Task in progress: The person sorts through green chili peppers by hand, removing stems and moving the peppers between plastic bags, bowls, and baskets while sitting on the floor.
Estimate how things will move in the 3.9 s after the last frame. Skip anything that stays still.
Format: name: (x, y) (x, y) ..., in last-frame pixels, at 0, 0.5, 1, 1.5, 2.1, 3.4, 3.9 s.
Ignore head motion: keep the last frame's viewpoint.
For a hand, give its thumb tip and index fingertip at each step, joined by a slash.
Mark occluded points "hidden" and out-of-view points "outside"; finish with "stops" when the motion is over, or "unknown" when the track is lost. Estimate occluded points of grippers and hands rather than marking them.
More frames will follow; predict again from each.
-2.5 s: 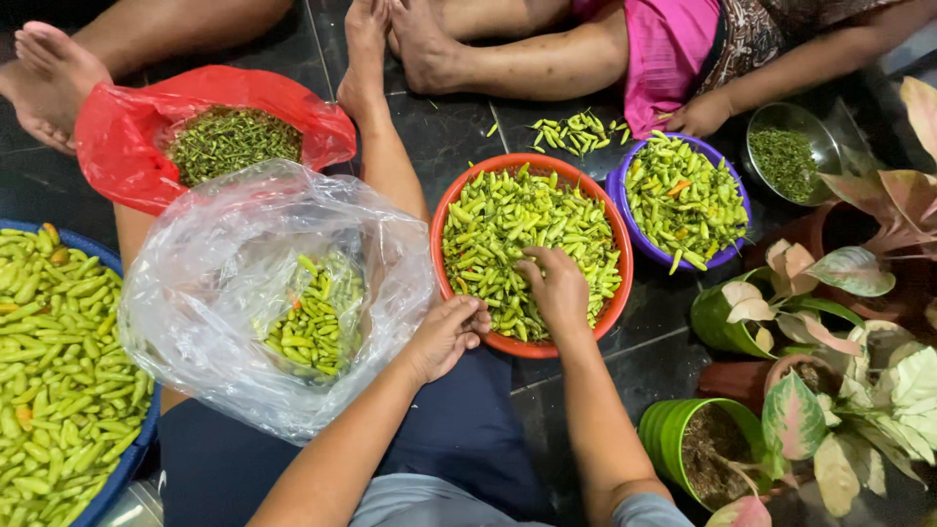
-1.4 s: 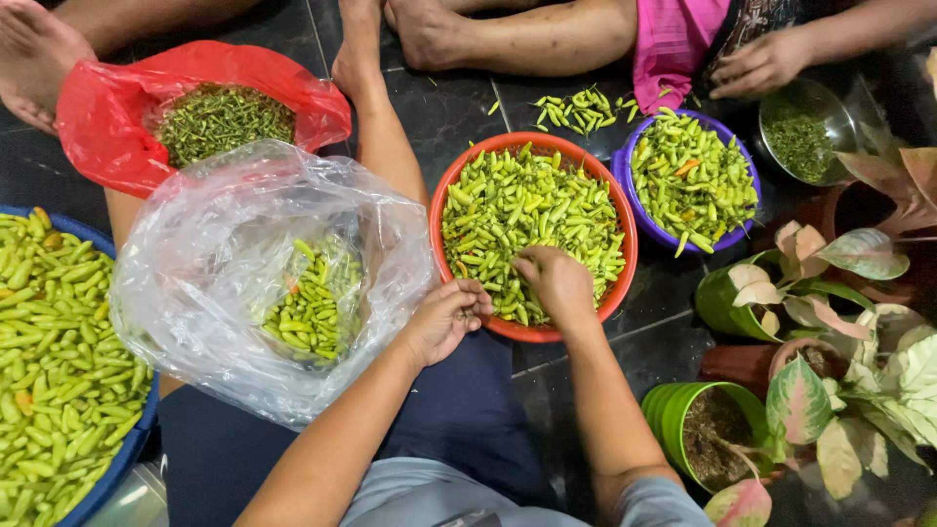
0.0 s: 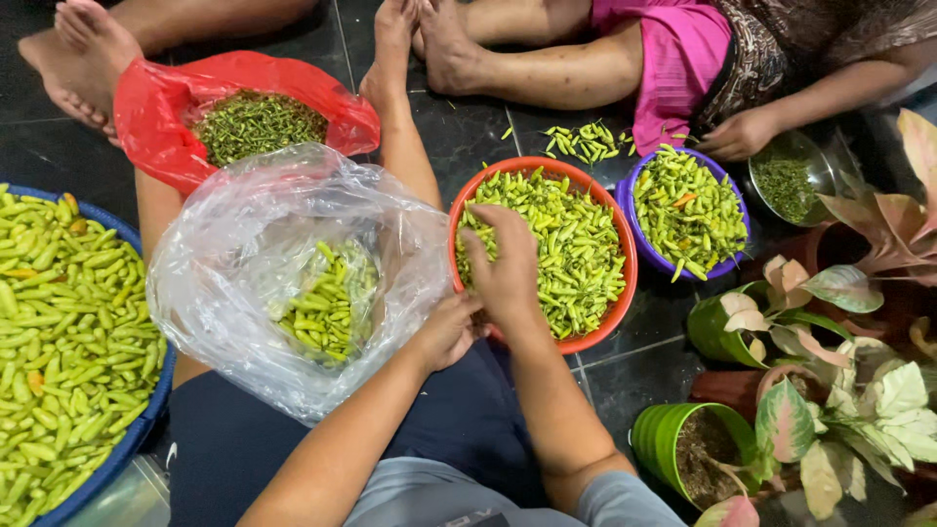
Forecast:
right hand: (460, 238)/(469, 210) (497, 279)/(499, 266) (503, 308)/(499, 299) (531, 226)/(537, 227) (511, 238)/(520, 232) (504, 293)/(497, 289) (504, 250)/(502, 243)

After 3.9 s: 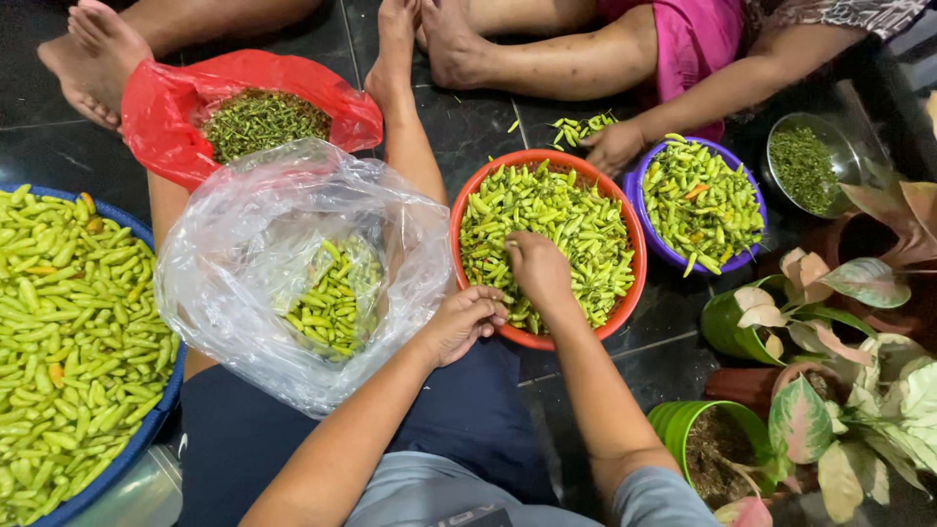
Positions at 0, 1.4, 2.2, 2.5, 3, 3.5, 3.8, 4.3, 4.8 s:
green chili pepper: hidden hidden (524, 291) (550, 267) (296, 270) stops
green chili pepper: hidden hidden hidden hidden hidden (525, 243) (482, 287) (526, 275) (523, 282)
right hand: (508, 246)/(508, 240) (503, 237)/(508, 236) (502, 292)/(501, 289) (525, 251)/(519, 255) (461, 231)/(463, 214) (520, 249)/(522, 230) (501, 291)/(498, 274) (522, 282)/(519, 270) (516, 283)/(521, 282)

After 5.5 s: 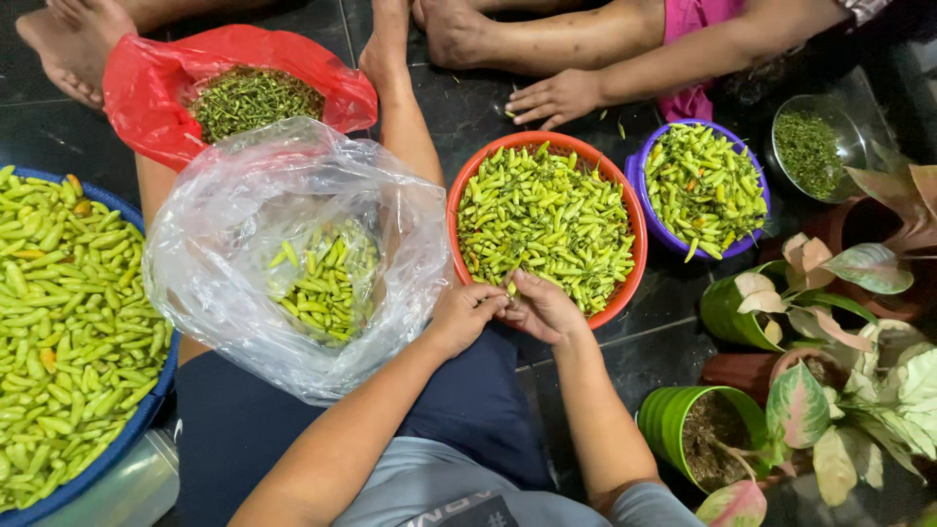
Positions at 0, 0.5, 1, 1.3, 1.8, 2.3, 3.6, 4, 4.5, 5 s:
left hand: (505, 294)/(510, 295) (492, 297)/(496, 287) (496, 283)/(497, 282) (492, 283)/(492, 287) (486, 288)/(492, 286) (492, 273)/(496, 276) (481, 277)/(485, 281) (483, 275)/(487, 275) (491, 274)/(493, 280) (494, 278)/(491, 293)
right hand: (511, 273)/(506, 285) (529, 254)/(540, 247) (501, 293)/(497, 274) (524, 291)/(518, 279) (494, 241)/(507, 238) (499, 267)/(497, 262) (388, 232)/(415, 170) (467, 203)/(477, 191) (495, 273)/(493, 251) (500, 275)/(497, 262)

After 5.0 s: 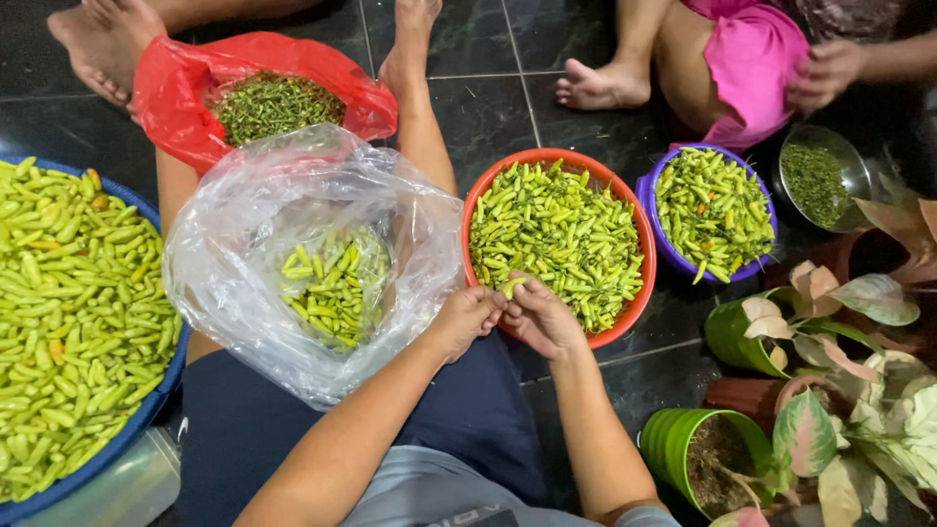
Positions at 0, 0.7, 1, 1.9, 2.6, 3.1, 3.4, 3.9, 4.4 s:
green chili pepper: (511, 287) (509, 287) (512, 286) (423, 245) hidden hidden hidden hidden hidden
green chili pepper: hidden hidden hidden hidden (522, 261) (418, 269) hidden hidden hidden
left hand: (506, 292)/(502, 306) (505, 290)/(505, 303) (503, 290)/(502, 303) (497, 297)/(500, 302) (491, 284)/(498, 289) stops
right hand: (512, 289)/(510, 276) (510, 287)/(506, 281) (516, 286)/(514, 277) (509, 234)/(522, 205) (525, 263)/(526, 238) (515, 232)/(514, 209) (491, 253)/(496, 244) (515, 261)/(519, 255) (510, 288)/(512, 273)

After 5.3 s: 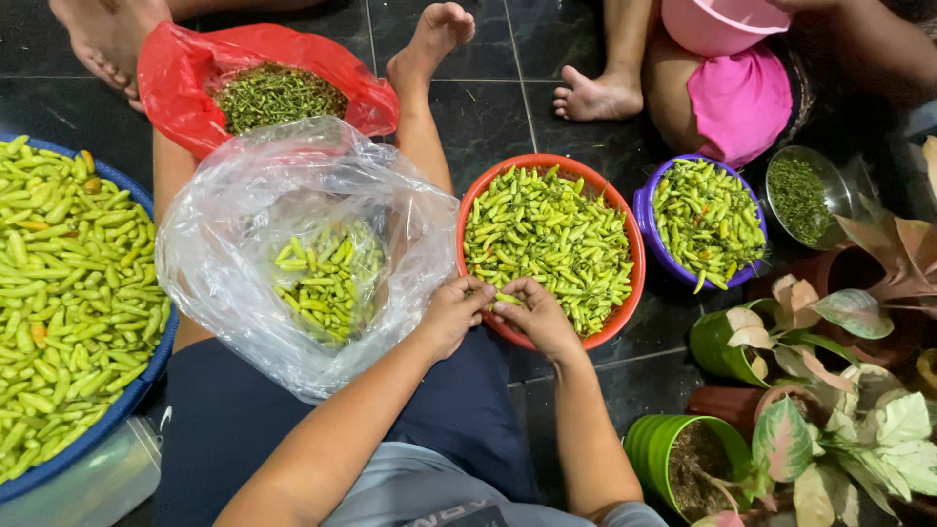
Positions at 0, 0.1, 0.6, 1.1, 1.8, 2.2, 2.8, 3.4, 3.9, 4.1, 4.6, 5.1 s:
green chili pepper: (507, 299) (506, 298) (539, 234) hidden hidden hidden hidden hidden hidden hidden hidden hidden
green chili pepper: hidden hidden hidden hidden hidden hidden (555, 273) (508, 290) (502, 291) (505, 292) (502, 299) (535, 247)
right hand: (495, 306)/(501, 292) (496, 305)/(501, 292) (520, 245)/(527, 229) (537, 189)/(549, 179) (527, 251)/(534, 240) (539, 263)/(543, 249) (552, 275)/(544, 259) (505, 297)/(504, 267) (508, 290)/(508, 275) (512, 290)/(511, 277) (507, 300)/(504, 288) (525, 261)/(530, 241)

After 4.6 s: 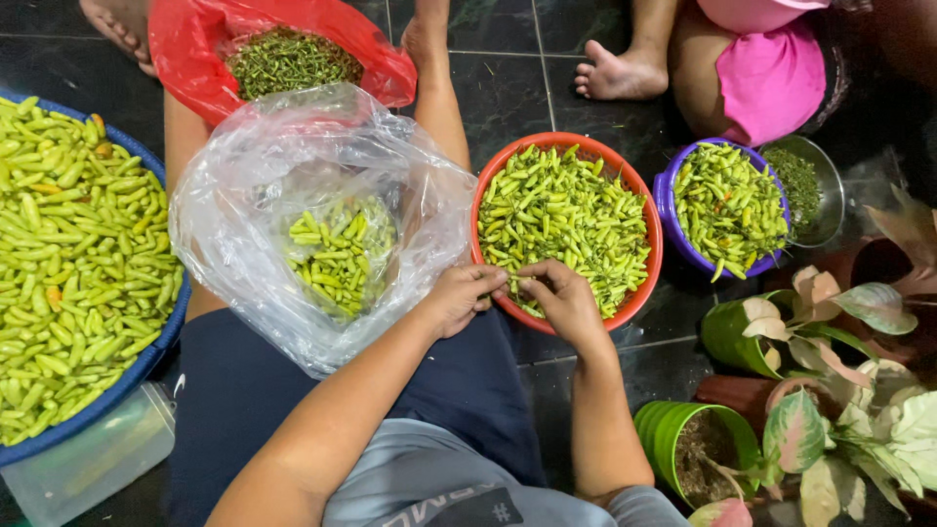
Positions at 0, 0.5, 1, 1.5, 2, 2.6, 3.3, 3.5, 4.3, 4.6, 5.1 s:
green chili pepper: (515, 280) (553, 228) hidden hidden hidden hidden hidden hidden hidden hidden hidden
left hand: (507, 275)/(510, 275) (501, 270)/(501, 270) (488, 263)/(494, 267) (503, 257)/(499, 260) (503, 262)/(501, 276) (503, 268)/(500, 274) (510, 264)/(504, 267) (503, 262)/(498, 269) (493, 263)/(492, 268) (493, 267)/(500, 265) (492, 269)/(502, 265)
right hand: (521, 282)/(518, 269) (543, 242)/(548, 222) (518, 227)/(525, 217) (511, 247)/(516, 235) (512, 280)/(512, 274) (478, 247)/(481, 211) (525, 264)/(524, 254) (509, 279)/(508, 271) (496, 250)/(501, 217) (532, 262)/(527, 259) (534, 267)/(536, 257)

